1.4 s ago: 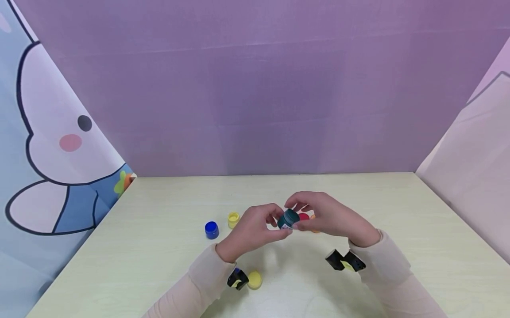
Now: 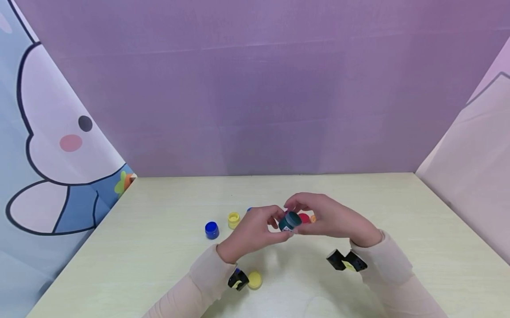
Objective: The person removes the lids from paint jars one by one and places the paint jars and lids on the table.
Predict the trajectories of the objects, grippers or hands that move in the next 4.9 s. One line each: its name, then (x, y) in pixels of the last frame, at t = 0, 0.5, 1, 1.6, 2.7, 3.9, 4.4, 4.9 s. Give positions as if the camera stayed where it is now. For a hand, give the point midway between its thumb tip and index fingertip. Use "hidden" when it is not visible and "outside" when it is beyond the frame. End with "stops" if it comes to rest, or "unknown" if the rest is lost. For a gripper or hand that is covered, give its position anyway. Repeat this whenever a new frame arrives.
dark green paint jar: (287, 224) (285, 225) (286, 225) (285, 224) (287, 221) (281, 210) stops
dark green jar lid: (293, 218) (292, 217) (293, 218) (293, 217) (299, 211) (304, 243) (292, 269) (291, 272)
left hand: (289, 229) (289, 229) (290, 228) (290, 229) (288, 227) (280, 214) stops
right hand: (289, 221) (291, 222) (290, 222) (292, 220) (295, 216) (301, 248) (288, 275) (291, 256)

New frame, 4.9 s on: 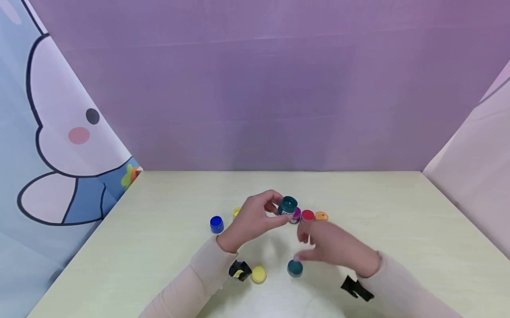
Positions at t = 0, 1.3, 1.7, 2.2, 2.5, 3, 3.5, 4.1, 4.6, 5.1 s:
dark green paint jar: (288, 208) (294, 215) (302, 214) (331, 212) (338, 217) (340, 221) (337, 218) hidden hidden hidden
orange paint jar: (321, 216) (321, 216) (321, 216) (321, 216) (321, 216) (321, 216) (321, 216) (321, 222) (311, 217) (292, 210)
left hand: (287, 211) (292, 221) (294, 221) (293, 222) (293, 223) (289, 227) (287, 231) (286, 232) (288, 222) (292, 212)
right hand: (295, 252) (289, 218) (298, 217) (325, 213) (334, 217) (336, 223) (322, 219) (318, 218) (309, 214) (295, 209)

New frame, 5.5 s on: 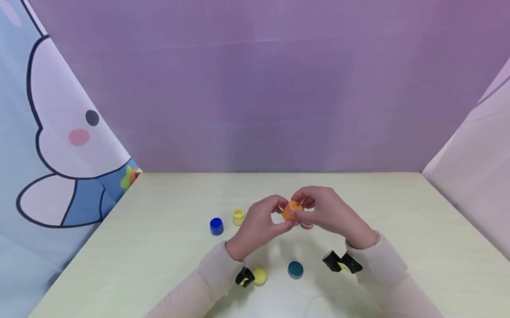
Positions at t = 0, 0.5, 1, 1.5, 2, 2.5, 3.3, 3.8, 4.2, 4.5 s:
orange paint jar: (292, 210) (292, 214) (292, 217) (292, 219) (292, 219) (291, 214) (293, 219) stops
left hand: (293, 216) (293, 220) (294, 223) (295, 224) (295, 223) (293, 221) (295, 225) stops
right hand: (291, 211) (291, 216) (292, 218) (291, 221) (291, 219) (290, 217) (292, 222) (292, 227) (291, 221) (294, 222)

